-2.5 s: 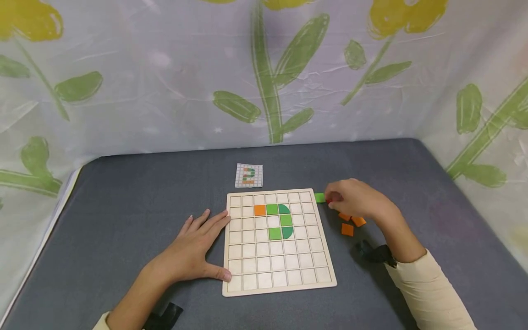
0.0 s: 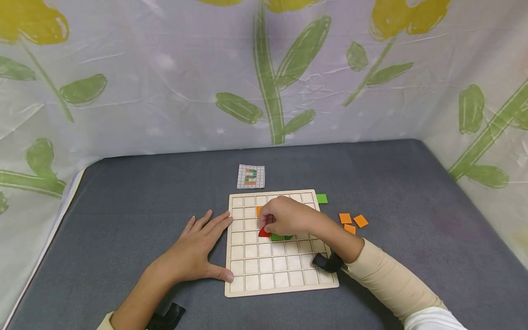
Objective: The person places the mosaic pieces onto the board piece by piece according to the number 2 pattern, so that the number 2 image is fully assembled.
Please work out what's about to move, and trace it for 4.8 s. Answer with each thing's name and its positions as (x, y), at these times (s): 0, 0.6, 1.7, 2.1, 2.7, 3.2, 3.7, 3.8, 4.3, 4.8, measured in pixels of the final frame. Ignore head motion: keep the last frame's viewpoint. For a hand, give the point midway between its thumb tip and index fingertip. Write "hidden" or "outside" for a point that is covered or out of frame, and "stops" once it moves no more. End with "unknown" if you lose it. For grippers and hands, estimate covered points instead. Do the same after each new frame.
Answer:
green square tile: (322, 199) (322, 199) (322, 199) (322, 199) (326, 211) (319, 220) (302, 238) (298, 240) (286, 248) (272, 250)
right hand: (260, 230) (269, 246) (336, 219) (320, 200) (322, 210) (316, 218) (300, 235) (297, 237) (285, 245) (271, 246)

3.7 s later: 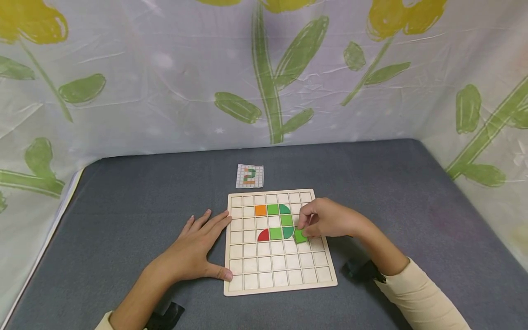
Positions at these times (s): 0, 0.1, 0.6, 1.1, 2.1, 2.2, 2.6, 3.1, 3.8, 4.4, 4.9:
green square tile: (301, 237) (297, 239) (284, 247) (271, 249) (263, 248) stops
orange square tile: (348, 229) (348, 229) (348, 229) (348, 229) (348, 229) (348, 229) (346, 229) (346, 231) (341, 235) (337, 237) (328, 241)
right hand: (298, 234) (295, 236) (284, 244) (270, 245) (278, 259) (291, 251) (340, 232) (338, 233) (333, 236) (330, 236) (322, 238)

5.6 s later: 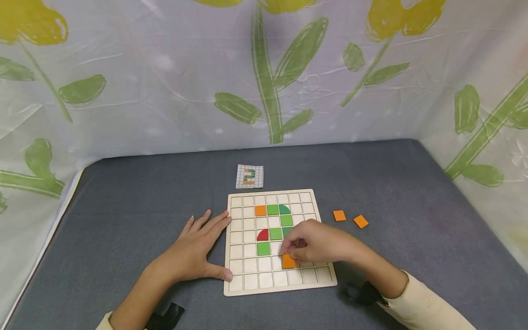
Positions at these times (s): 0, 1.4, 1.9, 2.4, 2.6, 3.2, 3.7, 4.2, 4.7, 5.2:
orange square tile: (289, 261) (265, 264) stops
orange square tile: (339, 215) (339, 215) (339, 215) (339, 216) (339, 217) (334, 218) (317, 215) (301, 228) (286, 251) (280, 262)
right hand: (284, 255) (264, 259) (326, 218) (334, 218) (335, 218) (331, 220) (313, 215) (299, 229) (284, 253) (278, 264)

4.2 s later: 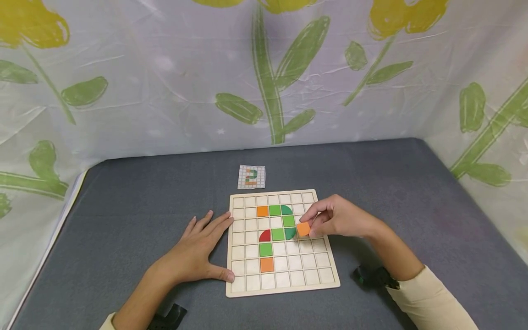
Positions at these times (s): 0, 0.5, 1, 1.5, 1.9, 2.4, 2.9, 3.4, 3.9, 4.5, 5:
orange square tile: (303, 229) (288, 252) (282, 263) stops
orange square tile: (364, 223) (364, 223) (364, 223) (364, 223) (364, 223) (364, 223) (363, 221) (356, 218) (344, 217) (330, 223) (312, 247)
right hand: (302, 230) (286, 254) (280, 265) (279, 265) (278, 266) (308, 241) (357, 220) (351, 219) (341, 216) (329, 225) (311, 247)

